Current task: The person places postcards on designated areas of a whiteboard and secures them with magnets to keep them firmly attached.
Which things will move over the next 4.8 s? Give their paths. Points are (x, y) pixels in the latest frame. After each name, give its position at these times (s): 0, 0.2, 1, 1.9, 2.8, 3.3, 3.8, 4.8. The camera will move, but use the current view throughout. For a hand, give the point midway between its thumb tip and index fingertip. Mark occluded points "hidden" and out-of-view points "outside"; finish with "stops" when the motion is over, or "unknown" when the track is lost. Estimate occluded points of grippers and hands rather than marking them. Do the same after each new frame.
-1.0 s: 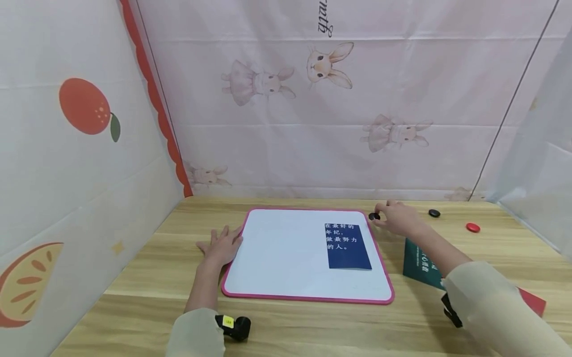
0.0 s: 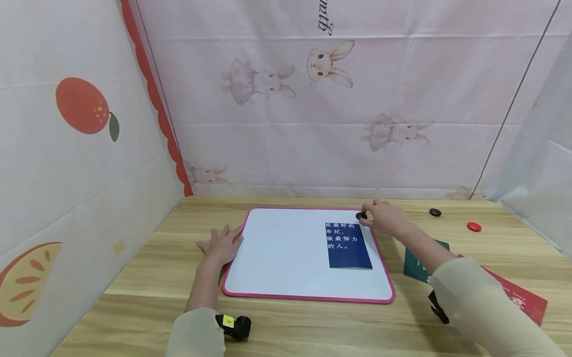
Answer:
black round magnet: (361, 215) (359, 215) (352, 218) (344, 218) (342, 225) stops
right hand: (358, 218) (356, 218) (348, 220) (340, 220) (339, 226) stops

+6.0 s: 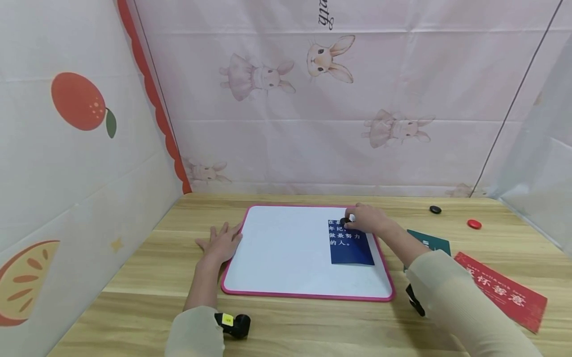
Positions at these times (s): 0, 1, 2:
right hand: (342, 223) (341, 223) (367, 215)

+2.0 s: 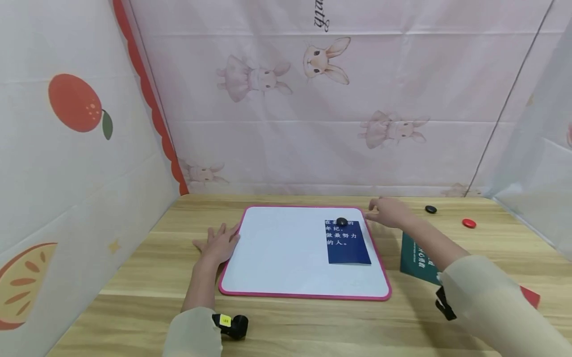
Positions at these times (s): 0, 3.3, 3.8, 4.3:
red postcard: (530, 297) (483, 279) (476, 269) hidden
right hand: (364, 215) (488, 267) (485, 259) unknown

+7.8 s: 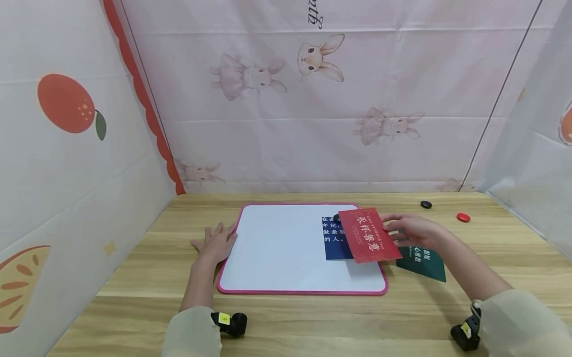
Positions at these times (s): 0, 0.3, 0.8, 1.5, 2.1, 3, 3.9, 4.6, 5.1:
red postcard: (368, 234) (363, 234) (352, 232) (338, 229) (332, 226) (319, 221) (312, 220) (305, 224) (300, 230)
right hand: (378, 223) (371, 222) (362, 220) (350, 219) (343, 217) (332, 213) (326, 212) (318, 214) (311, 218)

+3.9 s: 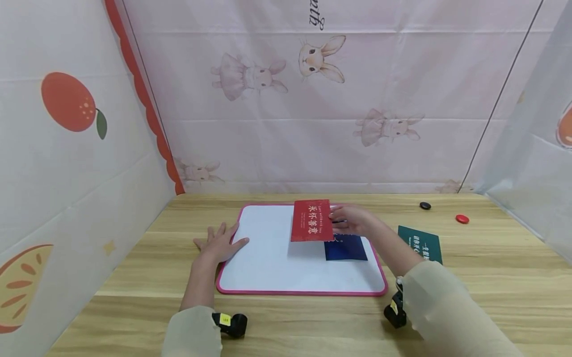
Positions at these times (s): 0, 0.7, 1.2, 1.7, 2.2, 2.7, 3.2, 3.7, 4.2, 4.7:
red postcard: (312, 220) (304, 224) (299, 230) (299, 234) stops
right hand: (326, 212) (317, 214) (310, 219) (310, 222) (310, 226) stops

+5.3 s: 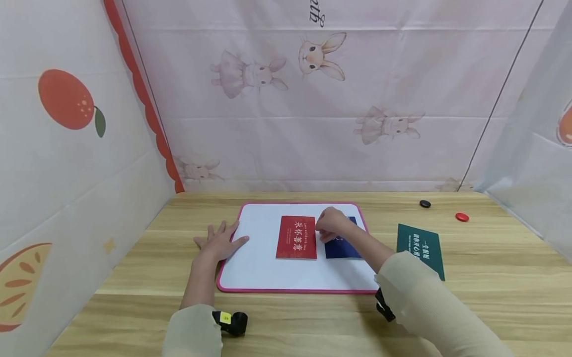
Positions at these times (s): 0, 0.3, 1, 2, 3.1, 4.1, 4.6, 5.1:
right hand: (312, 226) (319, 220) (354, 206) (408, 205) (454, 214) (459, 221) (458, 226) (458, 226)

